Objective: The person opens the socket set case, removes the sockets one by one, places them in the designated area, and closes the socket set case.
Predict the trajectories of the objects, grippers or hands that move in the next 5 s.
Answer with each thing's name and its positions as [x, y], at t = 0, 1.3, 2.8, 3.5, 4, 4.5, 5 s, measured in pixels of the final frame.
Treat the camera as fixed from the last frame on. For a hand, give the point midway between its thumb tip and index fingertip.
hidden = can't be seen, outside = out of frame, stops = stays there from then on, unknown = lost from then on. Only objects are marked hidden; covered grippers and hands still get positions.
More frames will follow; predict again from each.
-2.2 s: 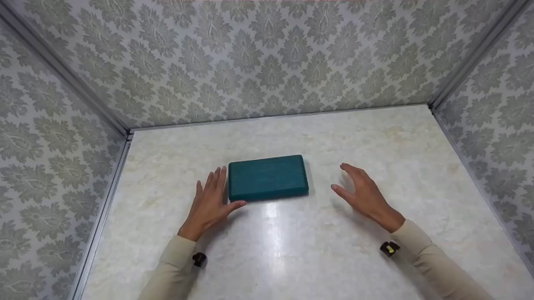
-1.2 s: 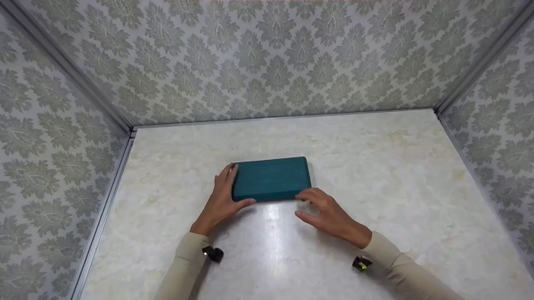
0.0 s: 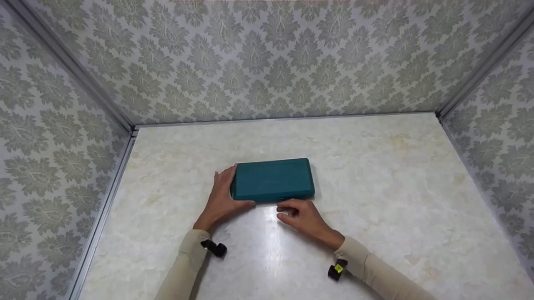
left hand: [241, 180] [241, 178] [239, 179] [239, 177] [240, 179] [244, 189] [244, 192]
right hand: [272, 210] [272, 194] [271, 204] [310, 182] [309, 184] [312, 177] [313, 154]

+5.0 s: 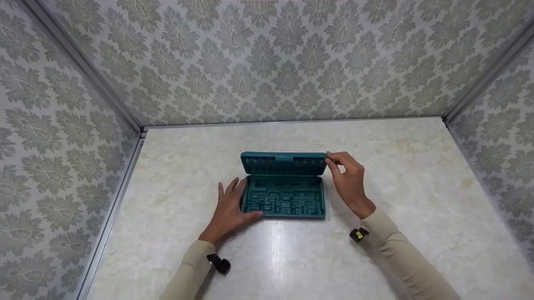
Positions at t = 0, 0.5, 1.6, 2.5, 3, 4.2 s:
right hand: [319, 157] [318, 148] [314, 144] [313, 146] [311, 147] [308, 148]

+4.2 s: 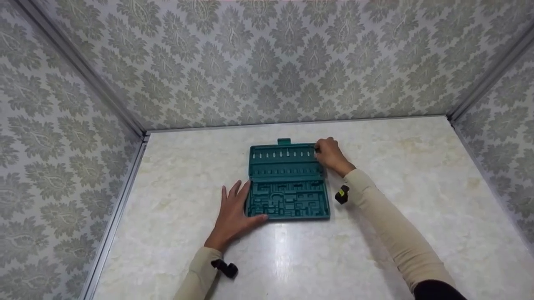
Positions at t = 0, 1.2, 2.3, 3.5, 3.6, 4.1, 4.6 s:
small metal bit socket: [316, 152] [325, 150] [338, 175] [340, 178] [341, 178] [342, 178] hidden
right hand: [310, 149] [319, 147] [331, 174] [334, 179] [334, 179] [334, 177] [317, 162]

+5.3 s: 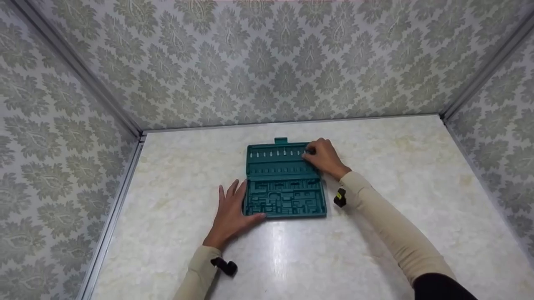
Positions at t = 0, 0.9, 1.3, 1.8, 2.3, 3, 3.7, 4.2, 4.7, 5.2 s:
small metal bit socket: [305, 152] [305, 151] [306, 149] [324, 149] [343, 157] [344, 169] [344, 174] stops
right hand: [299, 151] [300, 149] [301, 147] [318, 146] [336, 158] [339, 169] [338, 173] [337, 174] [338, 170] [323, 161]

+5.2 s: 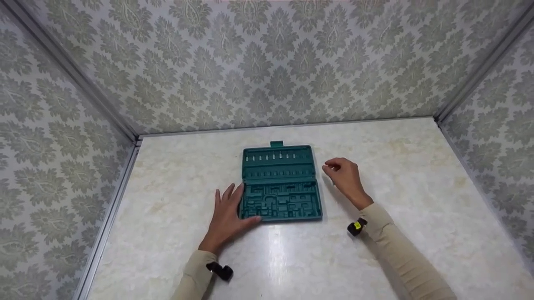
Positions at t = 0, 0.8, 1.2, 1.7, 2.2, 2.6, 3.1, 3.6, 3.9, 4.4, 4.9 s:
small metal bit socket: [294, 156] [294, 156] [294, 156] [293, 155] [294, 155] [294, 154] [294, 147] [318, 148] [333, 152] [352, 165] [345, 176]
right hand: [319, 164] [290, 155] [288, 155] [288, 154] [291, 153] [290, 154] [291, 146] [311, 149] [327, 154] [346, 166] [339, 176]

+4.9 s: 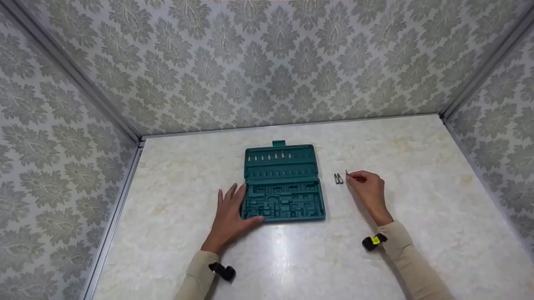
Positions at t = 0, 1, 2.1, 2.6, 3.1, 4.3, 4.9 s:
right hand: [342, 175] [340, 176] [305, 164] [288, 159] [285, 154] stops

